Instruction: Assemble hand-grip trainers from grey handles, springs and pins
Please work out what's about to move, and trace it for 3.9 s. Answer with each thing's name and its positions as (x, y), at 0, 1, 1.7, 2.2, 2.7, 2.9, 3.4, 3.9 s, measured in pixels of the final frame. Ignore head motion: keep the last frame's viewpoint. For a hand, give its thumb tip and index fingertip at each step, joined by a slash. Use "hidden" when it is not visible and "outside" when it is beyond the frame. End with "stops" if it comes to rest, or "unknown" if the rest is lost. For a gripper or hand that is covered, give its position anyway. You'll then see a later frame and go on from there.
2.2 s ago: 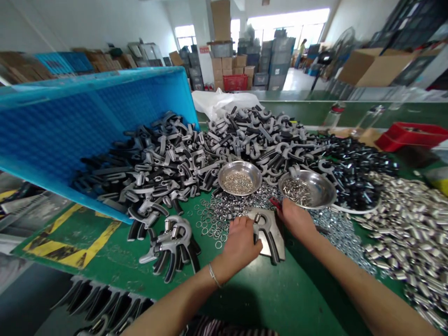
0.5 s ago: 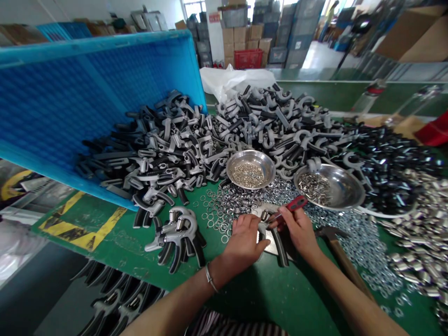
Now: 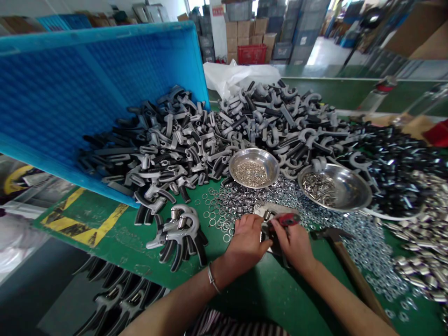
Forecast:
red-handled screwdriver: (287, 220) (293, 208) (275, 232) (293, 227) (307, 223) stops
right hand: (274, 219)/(276, 219) (282, 213)/(280, 214) (274, 229)/(270, 226) (306, 218)/(291, 208) (256, 175)/(257, 175) (256, 176)/(255, 174) (251, 174)/(252, 169) (284, 210)/(282, 214)

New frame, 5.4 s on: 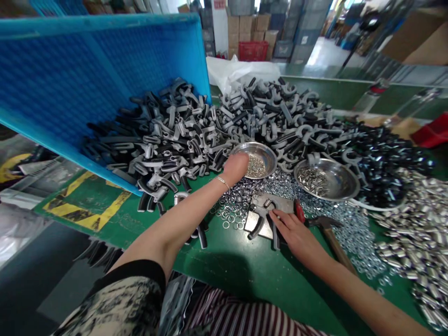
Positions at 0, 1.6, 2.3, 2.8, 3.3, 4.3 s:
wooden-handled hammer: (336, 246) hidden (309, 219) (293, 220) (313, 227) (313, 228)
left hand: (248, 164)/(247, 165) (263, 225)/(266, 221) (262, 204)/(263, 207) (261, 194)/(260, 197) (271, 196)/(268, 199) (270, 199)/(269, 202)

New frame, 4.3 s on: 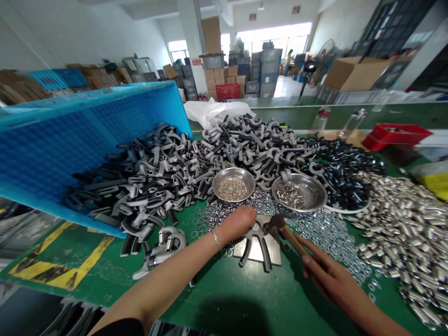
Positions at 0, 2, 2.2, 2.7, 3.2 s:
grey and black hand-grip trainer: (256, 236) (163, 257) (160, 252) (163, 289) (180, 306)
stack of assembled hand-grip trainers: (164, 248) (164, 248) (163, 266) (155, 262) (176, 276)
left hand: (253, 218)/(253, 221) (145, 264)/(143, 256) (157, 263)/(157, 272) (168, 300)/(162, 271) (192, 305)/(194, 275)
right hand: (304, 255)/(299, 238) (206, 267)/(207, 246) (163, 257)/(166, 242) (168, 301)/(170, 251) (181, 236)/(168, 253)

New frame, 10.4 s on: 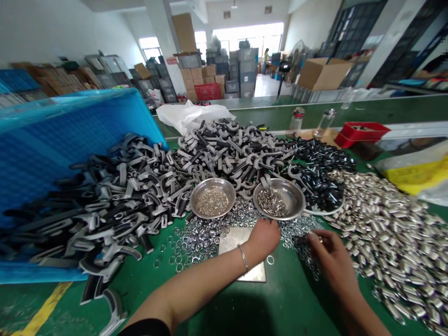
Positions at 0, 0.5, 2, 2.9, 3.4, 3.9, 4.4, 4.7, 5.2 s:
grey and black handle: hidden hidden hidden (165, 261) (213, 269) (237, 313) (206, 250) (221, 260) (230, 271)
metal spring: (320, 240) (282, 252) (236, 274) (251, 261) (244, 267) (240, 284) (199, 240) (214, 245) (220, 254)
left hand: (275, 235)/(274, 234) (262, 240)/(263, 235) (229, 298)/(235, 286) (161, 266)/(168, 235) (217, 269)/(217, 257) (246, 319)/(253, 295) (206, 238)/(209, 245) (219, 245)/(224, 243) (224, 256)/(229, 255)
right hand: (311, 234)/(312, 232) (282, 252)/(279, 251) (239, 269)/(240, 268) (250, 262)/(252, 254) (239, 271)/(244, 261) (239, 282)/(237, 285) (243, 222)/(244, 225) (227, 255)/(231, 255) (236, 276)/(229, 265)

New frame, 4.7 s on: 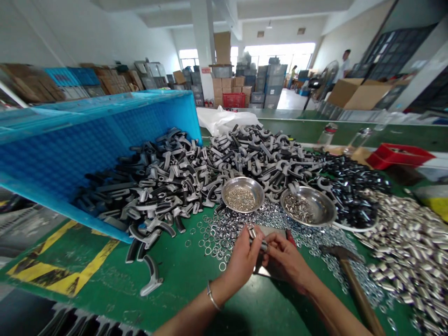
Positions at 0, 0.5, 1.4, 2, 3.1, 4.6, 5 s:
grey and black handle: (259, 248) (268, 259) (265, 250) (269, 264) (259, 274) (265, 266) (267, 270)
metal spring: (252, 233) (259, 242) (257, 234) (260, 244) (252, 254) (258, 249) (259, 255)
black adjustment knob: hidden hidden hidden (287, 263) (269, 276) (274, 268) (276, 276)
left hand: (259, 234)/(260, 234) (265, 243)/(266, 246) (270, 232)/(268, 243) (273, 247)/(273, 255) (264, 256)/(262, 263) (264, 251)/(266, 253) (266, 259)/(267, 262)
right hand: (265, 245)/(266, 247) (274, 265)/(266, 254) unknown

